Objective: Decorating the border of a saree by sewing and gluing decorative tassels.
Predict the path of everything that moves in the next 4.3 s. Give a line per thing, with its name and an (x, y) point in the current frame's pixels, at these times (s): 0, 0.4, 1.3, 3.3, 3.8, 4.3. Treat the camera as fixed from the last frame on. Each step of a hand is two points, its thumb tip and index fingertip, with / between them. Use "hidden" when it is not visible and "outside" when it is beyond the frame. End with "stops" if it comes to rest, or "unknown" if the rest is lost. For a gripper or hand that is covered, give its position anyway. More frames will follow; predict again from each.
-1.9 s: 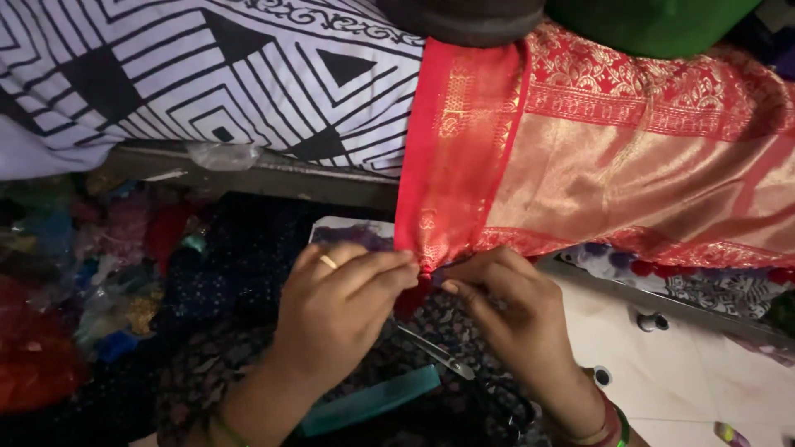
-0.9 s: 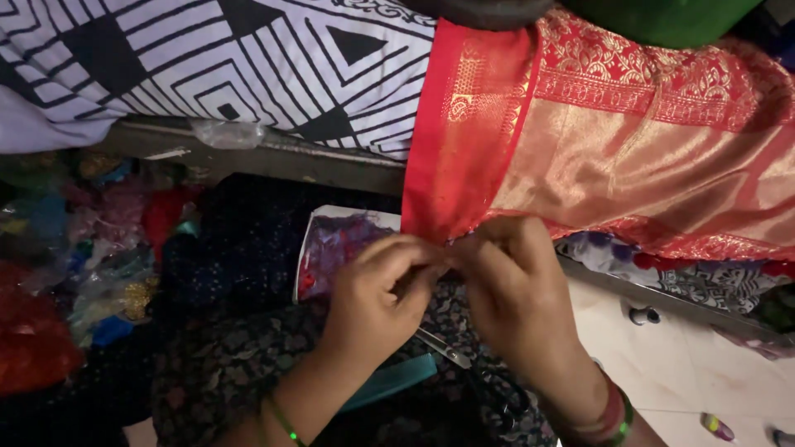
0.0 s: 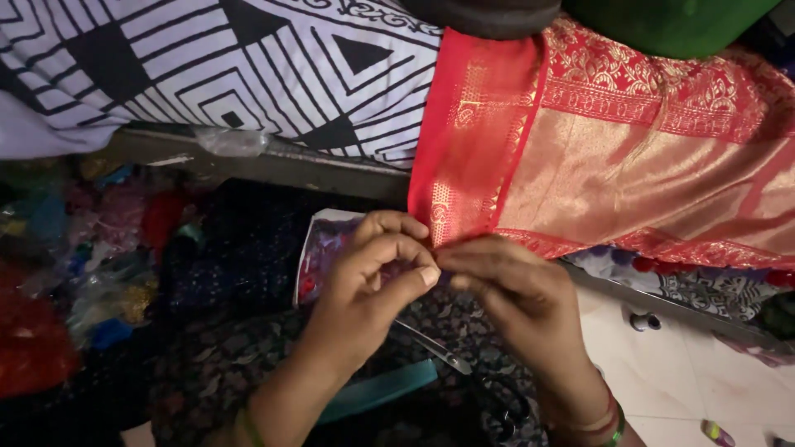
red silk thread bundle: hidden (429, 291) (429, 291) (378, 258) (377, 274) hidden
left hand: (432, 277)/(428, 272) (408, 261)/(396, 262) (401, 274)/(398, 272) (400, 252)/(393, 259) (405, 246)/(399, 250) (440, 226)/(440, 230)
right hand: (461, 285)/(448, 265) (481, 271)/(485, 267) (495, 410)/(483, 379) unknown

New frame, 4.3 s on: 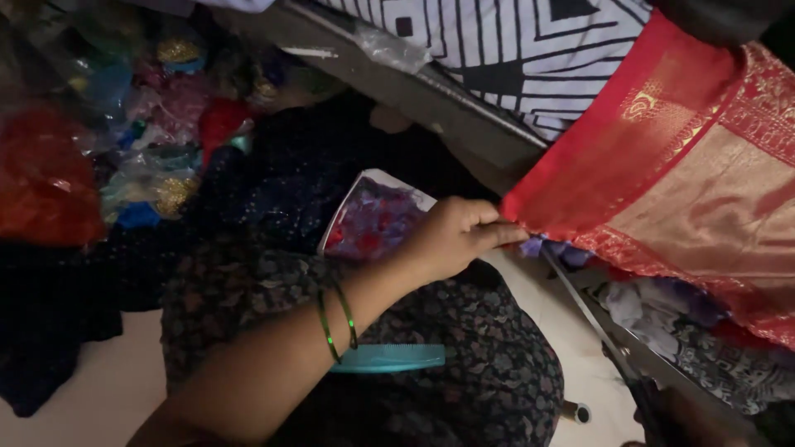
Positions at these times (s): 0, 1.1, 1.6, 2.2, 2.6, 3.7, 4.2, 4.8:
red and gold saree: (683, 180) (683, 180) (683, 180) (683, 180) (683, 180) (745, 179) (733, 160) (741, 168)
black-handled scissors: hidden (552, 289) (523, 333) (487, 387) stops
red silk thread bundle: hidden (471, 246) (394, 338) (353, 354) (448, 291) (488, 275) hidden hidden
left hand: (520, 235)/(513, 239) (485, 245)/(490, 248) (417, 326)/(417, 337) (351, 336)/(365, 345) (440, 283)/(454, 296) (496, 234)/(495, 233) (484, 237)/(487, 236) (511, 226)/(513, 244)

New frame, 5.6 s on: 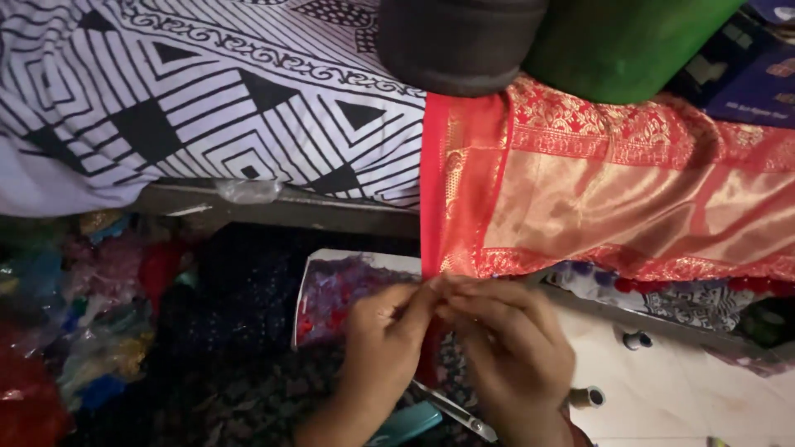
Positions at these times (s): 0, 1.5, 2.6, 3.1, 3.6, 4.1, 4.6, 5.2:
red and gold saree: (584, 192) (586, 191) (514, 181) (503, 173) (538, 174) (554, 179) (547, 178) (556, 184)
teal comb: (400, 427) (400, 427) (347, 424) (400, 333) (461, 314) (469, 328) (457, 323) (546, 350)
red silk thread bundle: (431, 348) (449, 327) (400, 292) (392, 292) (380, 295) (401, 297) (393, 297) hidden
left hand: (433, 286)/(446, 303) (421, 303)/(424, 294) (414, 265)/(405, 268) (407, 257)/(401, 262) (411, 275)/(412, 284) (410, 279)/(415, 289) (407, 275)/(410, 288) (408, 283)/(418, 279)
right hand: (456, 308)/(466, 297) (539, 376)/(539, 364) (394, 371)/(383, 373) (417, 365)/(416, 355) (499, 337)/(466, 296) (485, 341)/(466, 320) (484, 339)/(455, 310) (492, 319)/(511, 314)

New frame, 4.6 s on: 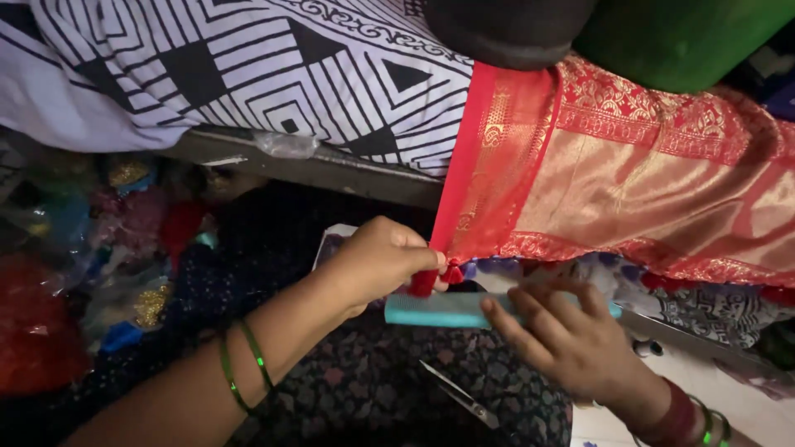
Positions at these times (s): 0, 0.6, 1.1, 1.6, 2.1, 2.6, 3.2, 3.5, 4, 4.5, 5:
red and gold saree: (602, 171) (648, 172) (628, 169) (661, 168) (675, 173) (678, 177) (616, 177) (586, 182) (573, 177) (568, 176) (597, 179)
teal comb: (497, 310) (588, 347) (458, 405) (368, 414) stops
red silk thread bundle: (424, 281) hidden hidden (433, 289) (445, 301) hidden hidden hidden hidden (441, 295) hidden
thin gold thread: hidden hidden hidden hidden hidden (615, 220) (553, 261) (527, 279) (478, 301) (430, 322) (432, 306)
left hand: (441, 259)/(441, 272) (446, 267)/(454, 263) (438, 273)/(443, 277) (435, 300)/(433, 295) (446, 289)/(454, 300) (431, 282)/(434, 279) (429, 276)/(437, 279) (425, 272)/(432, 273) (438, 282)/(449, 286) (438, 276)/(444, 287) (451, 289)/(456, 298)
right hand: (514, 331)/(489, 299) (525, 312)/(546, 309) (475, 364)/(468, 365) (459, 256)/(440, 260) (447, 313)/(433, 326) (632, 242)/(639, 236) (492, 354)/(485, 335) (699, 352)/(681, 359) (441, 350)/(430, 297) (474, 377)/(469, 322) (503, 332)/(497, 312)

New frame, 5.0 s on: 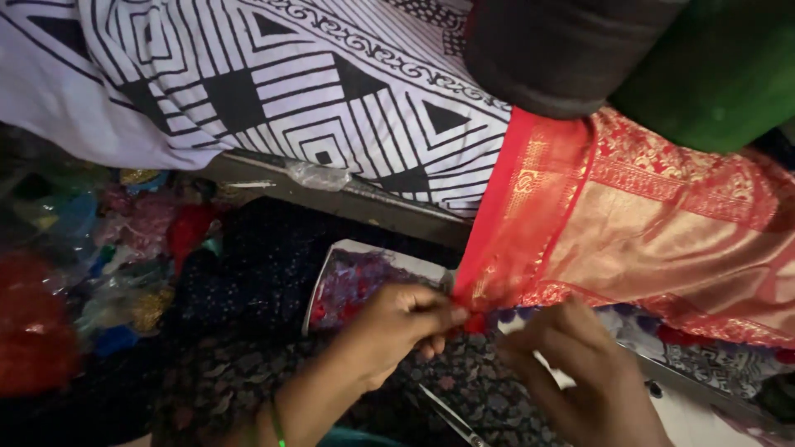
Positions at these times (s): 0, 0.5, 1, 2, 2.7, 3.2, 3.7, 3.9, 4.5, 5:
red and gold saree: (627, 226) (641, 246) (602, 220) stops
red silk thread bundle: hidden hidden hidden hidden (445, 310) (437, 307) (430, 303) (422, 314) (431, 315) (436, 306)
thin gold thread: (438, 329) (443, 311) (448, 292) hidden hidden hidden hidden hidden (428, 287) (425, 292)
left hand: (459, 313)/(462, 322) (462, 323)/(464, 320) (452, 312)/(457, 297) (450, 317)/(448, 312) (435, 315)/(439, 309) (436, 319)/(432, 305) (424, 311)/(425, 304) (431, 314)/(422, 308) (421, 301)/(409, 299) (434, 310)/(430, 318)
right hand: (509, 363)/(506, 342) (478, 320)/(456, 303) (471, 305)/(466, 285) (455, 312)/(440, 289) (478, 332)/(468, 312) (447, 302)/(439, 286) (441, 305)/(442, 300) (453, 304)/(444, 307) stops

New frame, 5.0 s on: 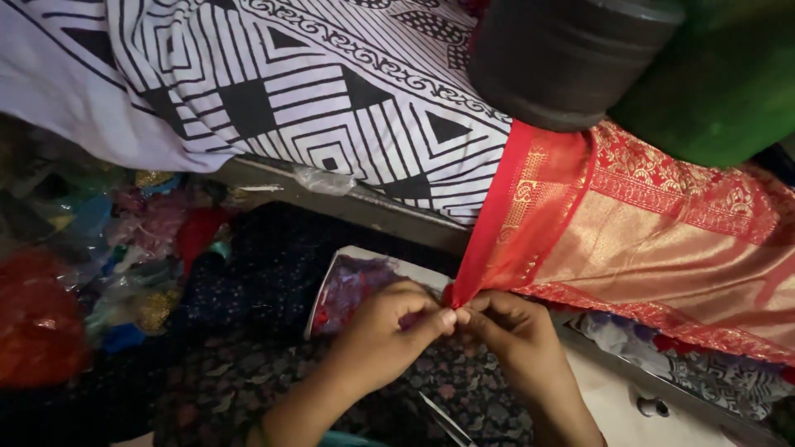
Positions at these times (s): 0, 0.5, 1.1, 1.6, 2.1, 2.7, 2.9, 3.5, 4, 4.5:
red silk thread bundle: (450, 313) (437, 318) (445, 310) hidden hidden (444, 319) (441, 320) (433, 320) (428, 324) (440, 309)
thin gold thread: (439, 299) (437, 303) hidden hidden (457, 332) hidden hidden hidden (434, 305) hidden
left hand: (449, 317)/(444, 325) (423, 305)/(419, 300) (450, 333)/(447, 321) (450, 326)/(448, 318) (446, 331)/(446, 322) (448, 348)/(445, 337) (452, 353)/(447, 336) (416, 322)/(426, 303) (416, 301)/(410, 306) (438, 327)/(438, 314)
right hand: (466, 316)/(457, 320) (459, 313)/(454, 313) (469, 338)/(463, 323) (481, 330)/(472, 305) (471, 331)/(469, 313) (472, 308)/(479, 300) (455, 331)/(450, 327) (450, 323)/(446, 315) (470, 333)/(451, 316) (465, 339)/(459, 321)

